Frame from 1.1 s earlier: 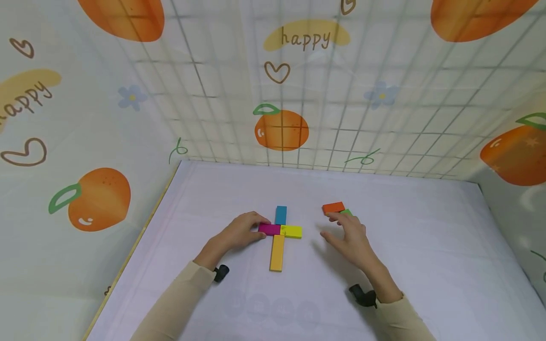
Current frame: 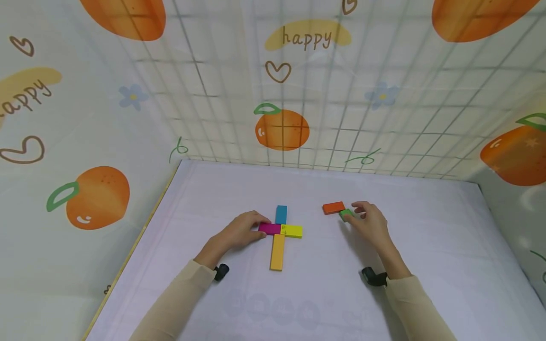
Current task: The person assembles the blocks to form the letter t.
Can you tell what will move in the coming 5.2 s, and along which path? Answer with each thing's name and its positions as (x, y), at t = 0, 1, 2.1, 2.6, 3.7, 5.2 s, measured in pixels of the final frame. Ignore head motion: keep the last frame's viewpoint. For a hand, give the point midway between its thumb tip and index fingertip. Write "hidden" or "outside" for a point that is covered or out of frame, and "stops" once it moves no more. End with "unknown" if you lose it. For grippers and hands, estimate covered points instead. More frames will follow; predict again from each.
green square block: (346, 214) (346, 214) (344, 222) (335, 232) (303, 262) (282, 283)
right hand: (346, 210) (345, 215) (343, 222) (333, 232) (300, 265) (279, 285)

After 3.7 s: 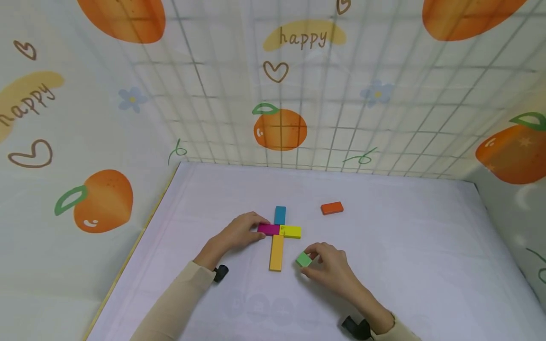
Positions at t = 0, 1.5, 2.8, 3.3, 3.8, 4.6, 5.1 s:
green square block: (304, 260) (283, 281) (278, 278) stops
right hand: (301, 262) (280, 283) (275, 284) (277, 282) (295, 264) (328, 232) (337, 214)

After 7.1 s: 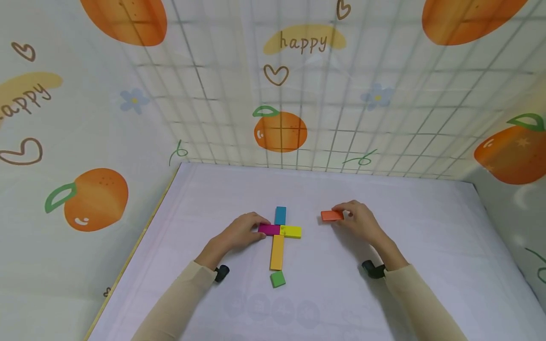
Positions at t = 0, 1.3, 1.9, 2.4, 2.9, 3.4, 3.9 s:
red-orange rectangular block: (332, 216) (328, 243) (315, 264) (305, 278) (300, 287) stops
right hand: (333, 216) (328, 245) (315, 266) (307, 280) (301, 289) (299, 292) (298, 292)

